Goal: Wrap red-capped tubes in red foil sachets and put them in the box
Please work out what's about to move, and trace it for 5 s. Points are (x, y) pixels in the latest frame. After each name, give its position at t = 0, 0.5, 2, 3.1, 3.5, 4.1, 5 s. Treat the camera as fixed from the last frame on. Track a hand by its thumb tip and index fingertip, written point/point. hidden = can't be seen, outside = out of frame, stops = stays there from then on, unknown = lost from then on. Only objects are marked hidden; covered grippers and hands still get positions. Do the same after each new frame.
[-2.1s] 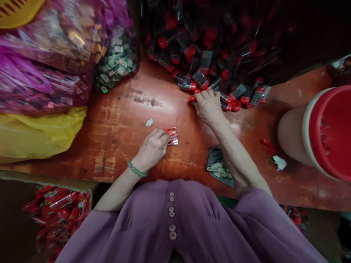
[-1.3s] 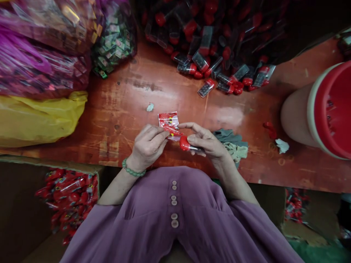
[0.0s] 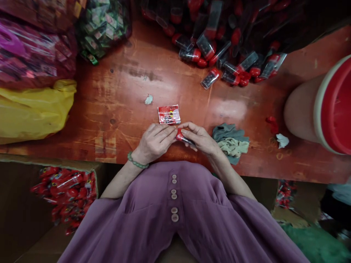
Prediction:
red-capped clear tube: (186, 139) (180, 128) (172, 125) (170, 122) (169, 122) (167, 122) (164, 122)
red foil sachet: (177, 134) (166, 121) (152, 115) (152, 109) (154, 109) (149, 110) (146, 110)
left hand: (175, 139)/(180, 134) (167, 132)/(166, 120) (164, 116)/(166, 114) (160, 115)/(166, 118) (165, 115)/(163, 116) (163, 113)/(166, 112) (161, 113)/(162, 113)
right hand: (179, 130)/(176, 129) (179, 127)/(179, 123) (167, 133)/(169, 117) (166, 127)/(168, 118) (168, 130)/(166, 116) (166, 129)/(163, 116) (164, 129)/(161, 118)

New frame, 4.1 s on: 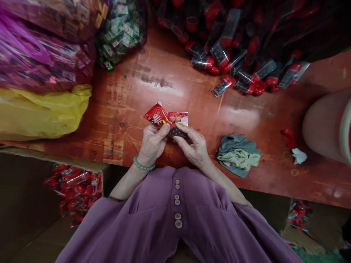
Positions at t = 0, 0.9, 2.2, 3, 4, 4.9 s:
red foil sachet: (158, 118) (155, 118) (160, 116) (158, 118) (160, 124) (159, 126)
left hand: (172, 123)/(175, 121) (170, 123)/(171, 121) (168, 124)/(171, 126) (155, 121)/(161, 115) (171, 135)/(170, 132) (169, 134)/(169, 132)
right hand: (173, 138)/(171, 124) (172, 137)/(169, 125) (174, 135)/(172, 127) (174, 137)/(173, 126) (177, 143)/(176, 133) (172, 144)/(173, 134)

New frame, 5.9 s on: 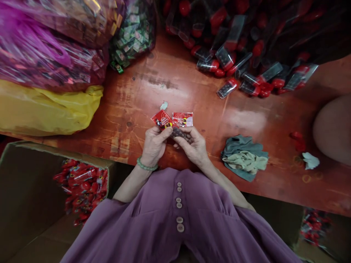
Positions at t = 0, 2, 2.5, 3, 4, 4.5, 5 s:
red-capped clear tube: (228, 88) (228, 88) (228, 88) (228, 88) (228, 88) (226, 87) (221, 114)
grey and pale green cloth bundle: (245, 157) (245, 157) (243, 155) (249, 159) (266, 158) stops
right hand: (174, 138)/(177, 132) (180, 155)/(182, 148) (239, 162)/(243, 151) (246, 159)/(243, 165) (222, 103)/(228, 92) (220, 92)/(220, 88) (218, 119)/(218, 113)

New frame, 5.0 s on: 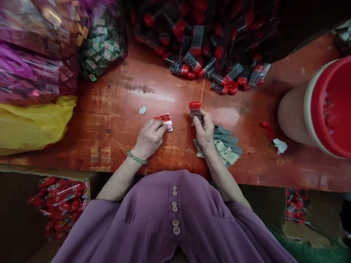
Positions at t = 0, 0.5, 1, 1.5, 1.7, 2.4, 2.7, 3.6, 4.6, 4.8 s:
red-capped clear tube: (196, 113) (191, 121) (183, 125) (183, 124) (184, 126) (180, 134) (181, 134) (184, 133) (181, 129) (180, 130)
red foil sachet: (163, 121) (165, 123) (165, 123) (164, 123) (164, 123) (167, 135) (164, 136) stops
left hand: (165, 128)/(167, 127) (164, 126)/(166, 124) (170, 130)/(165, 126) (163, 124)/(160, 129) (163, 126)/(160, 129) (164, 135)/(165, 135) (165, 136)/(165, 135) (169, 142)/(164, 143) (165, 140)/(166, 141) (164, 140)/(166, 139)
right hand: (193, 118)/(193, 112) (193, 125)/(189, 122) (185, 127)/(181, 125) (184, 127)/(181, 125) (185, 129)/(182, 125) (182, 138)/(178, 131) (186, 137)/(179, 131) (169, 145)/(169, 132) (171, 136)/(172, 120) (172, 135)/(171, 120)

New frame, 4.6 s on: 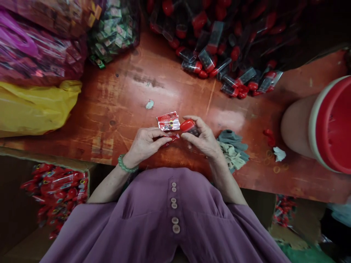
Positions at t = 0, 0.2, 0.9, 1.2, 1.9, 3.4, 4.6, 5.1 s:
red-capped clear tube: (190, 129) (189, 130) (193, 134) (195, 151) (188, 152) (173, 136) (178, 138) (156, 149)
red foil sachet: (172, 136) (172, 136) (174, 136) (176, 140) (177, 149) (159, 126) (173, 131) (149, 146)
left hand: (172, 139)/(173, 139) (171, 138)/(173, 137) (174, 138)/(174, 137) (170, 141)/(174, 140) (171, 149)/(177, 150) (169, 132)/(168, 132) (180, 138)/(180, 139) (156, 155)/(158, 151)
right hand: (180, 135)/(182, 119) (181, 134)/(181, 118) (195, 124)/(190, 125) (193, 141)/(188, 134) (184, 143)/(180, 145) (176, 142)/(171, 130) (175, 147)/(176, 132) (163, 161)/(163, 146)

